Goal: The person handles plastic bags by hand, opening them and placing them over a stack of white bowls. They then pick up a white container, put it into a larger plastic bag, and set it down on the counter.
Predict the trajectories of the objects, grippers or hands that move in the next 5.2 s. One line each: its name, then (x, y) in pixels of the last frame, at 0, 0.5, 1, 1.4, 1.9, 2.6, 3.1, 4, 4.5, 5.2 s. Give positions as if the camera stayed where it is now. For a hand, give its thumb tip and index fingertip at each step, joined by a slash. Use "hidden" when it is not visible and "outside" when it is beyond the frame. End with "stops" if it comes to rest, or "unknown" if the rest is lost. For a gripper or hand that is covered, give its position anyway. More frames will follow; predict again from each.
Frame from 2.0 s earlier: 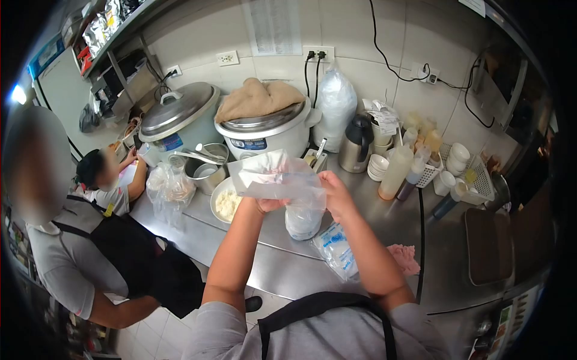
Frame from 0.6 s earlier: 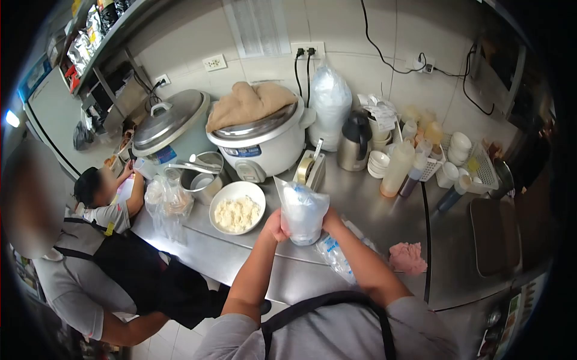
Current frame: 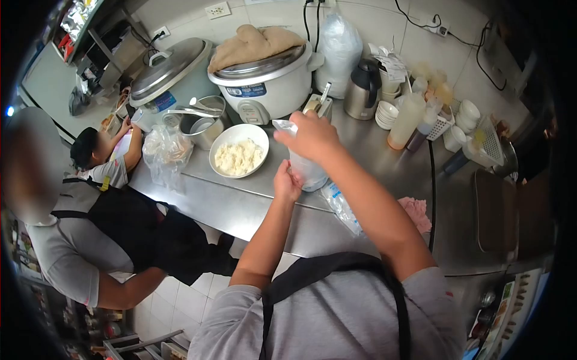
clear plastic bag: (305, 162) (297, 165) (301, 149) stops
clear plastic bag: hidden hidden hidden hidden hidden hidden hidden hidden (358, 227) (313, 212)
blue-printed packet of plastic bags: (343, 208) (343, 208) (343, 208) (343, 208) (347, 207) (349, 209) (348, 203) (352, 213) (375, 232) (379, 188)
left hand: (284, 160)/(293, 164) (278, 159)/(289, 157) (271, 168)/(278, 172) (332, 211)/(331, 209) (364, 238)/(365, 228) (368, 230)/(371, 222) (366, 228)/(370, 216) (361, 217)/(363, 211) (361, 227)/(361, 218) (280, 176)/(289, 179)
right hand: (291, 130)/(300, 118) (291, 147)/(288, 139) (368, 177)/(381, 156) (403, 213)/(406, 212) (366, 222)/(369, 217) (359, 226)/(358, 217) (359, 220)/(359, 212) (361, 229)/(362, 225) (360, 230)/(364, 222) (384, 207)/(393, 185)

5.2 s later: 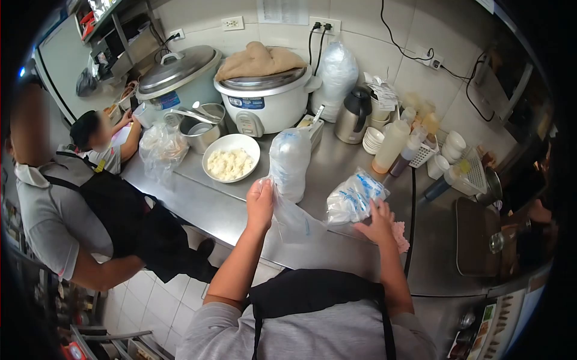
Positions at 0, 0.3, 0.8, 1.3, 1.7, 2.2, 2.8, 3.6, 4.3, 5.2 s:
clear plastic bag: (293, 216) (298, 209) (287, 213) (283, 211) (241, 210) (239, 222) (265, 212) (247, 212) (275, 115) (294, 165)
left hand: (267, 179)/(275, 183) (262, 182)/(270, 185) (251, 193)/(260, 192) (242, 194)/(247, 195) (243, 195)/(245, 196) (276, 207)/(279, 211) (276, 208)/(275, 213) (302, 223)/(297, 200) (261, 129)/(279, 129) (267, 167)/(279, 167)
right hand: (362, 222)/(372, 203) (368, 235)/(384, 214) (324, 212)/(322, 203) (328, 206)/(329, 215) (302, 227)/(309, 212) (294, 220)/(297, 225) (299, 213)/(305, 218) (292, 224)/(293, 224) (294, 119)/(293, 123) (297, 163)/(292, 166)

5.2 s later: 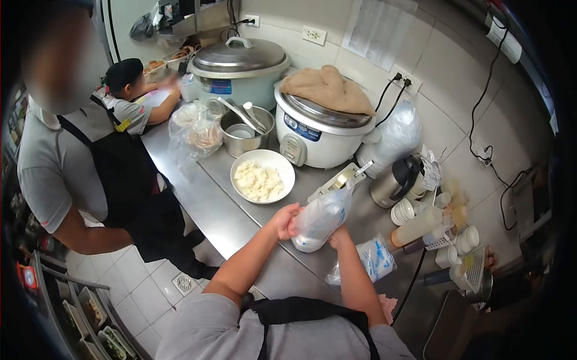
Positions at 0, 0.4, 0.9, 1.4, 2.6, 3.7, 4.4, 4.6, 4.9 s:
clear plastic bag: (325, 213) (325, 214) (329, 235) (330, 249) (323, 262) (320, 269) (325, 260) (329, 243) (333, 222)
plastic-wrapped stack of white bowls: (318, 225) (318, 225) (323, 239) (322, 249) (320, 261) (316, 273) (320, 268) (327, 239) (327, 239)
left hand: (298, 204)/(310, 209) (296, 205)/(306, 210) (301, 220)/(312, 230) (302, 230)/(311, 237) (301, 239)/(301, 246) (320, 244)/(317, 245) (313, 238)/(312, 234) (309, 221)/(309, 223) (304, 215)/(303, 216)
right hand: (328, 213)/(322, 212) (329, 212)/(323, 211) (334, 235)/(328, 236) (340, 244)/(340, 240) (325, 263)/(348, 233) (323, 252)/(315, 254) (388, 287)/(388, 284) (378, 303)/(383, 299) (381, 297)/(382, 298)

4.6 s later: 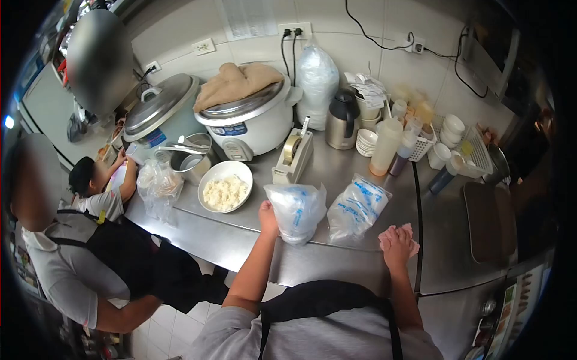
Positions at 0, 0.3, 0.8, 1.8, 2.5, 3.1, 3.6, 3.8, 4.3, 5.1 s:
clear plastic bag: (296, 210) (287, 191) stops
clear plastic bag: hidden hidden hidden hidden (333, 238) (231, 213) (250, 227) (290, 250) (254, 254) (220, 241)
blue-printed packet of plastic bags: (358, 208) (358, 208) (352, 210) (356, 204) (328, 212) (344, 194) stops
left hand: (278, 201)/(278, 202) (272, 198)/(272, 199) (272, 216)/(273, 218) (347, 234)/(345, 233) (338, 234)/(334, 227) (229, 214)/(254, 213) (258, 231)/(269, 231) (289, 256)/(295, 253) (259, 262)/(262, 260) (251, 250)/(255, 246)
right hand: (389, 237)/(392, 231) (390, 230)/(392, 230) (333, 239)/(339, 231) (352, 236)/(355, 233) (332, 255)/(330, 241) (349, 224)/(357, 201) (358, 248)/(369, 222) (311, 259)/(313, 241) (272, 260)/(273, 255) (266, 262)/(266, 250)

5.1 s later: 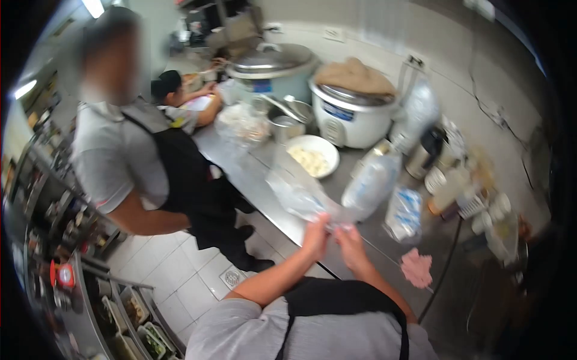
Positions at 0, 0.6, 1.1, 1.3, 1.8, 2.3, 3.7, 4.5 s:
clear plastic bag: (302, 193) (302, 214) (300, 227) (307, 236) (325, 254) (341, 258) (372, 193) (363, 189)
left hand: (326, 214)/(329, 213) (335, 244)/(330, 242) (318, 239)/(311, 240) (319, 235)/(314, 238) (338, 228)/(337, 228) (362, 251)/(359, 244) (348, 180)/(361, 188) (343, 175)/(354, 183)
right hand: (336, 230)/(336, 220) (332, 232)/(339, 232) (320, 244)/(319, 237) (341, 236)/(342, 230) (345, 257)/(349, 246) (374, 253)/(377, 250) (373, 193)/(368, 193) (372, 172)/(375, 167)

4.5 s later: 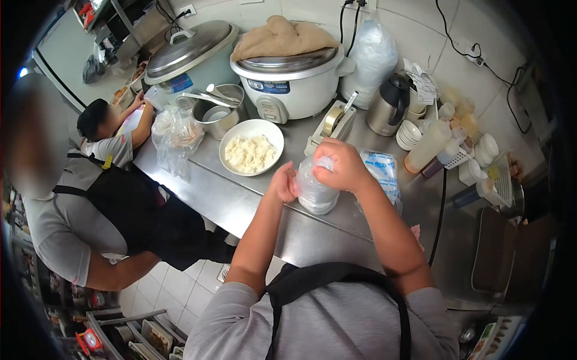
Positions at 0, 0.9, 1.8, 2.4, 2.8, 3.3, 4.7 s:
clear plastic bag: (316, 180) (322, 169) (316, 166) stops
clear plastic bag: hidden hidden hidden hidden hidden (363, 218) (350, 211)
blue-printed packet of plastic bags: (380, 178) (380, 178) (377, 181) (379, 186) (374, 188) (373, 183) (369, 181)
left hand: (293, 161)/(308, 167) (293, 184)/(296, 188) (318, 230)/(321, 232) (378, 220)/(376, 219) (355, 211)/(361, 217) (357, 207)/(366, 212) (351, 216)/(354, 216)
right hand: (318, 168)/(322, 159) (383, 233)/(391, 220) (377, 209)/(378, 210) (379, 223)/(381, 218) (366, 223)/(369, 215) (373, 217)/(376, 215) (353, 216)/(356, 206)

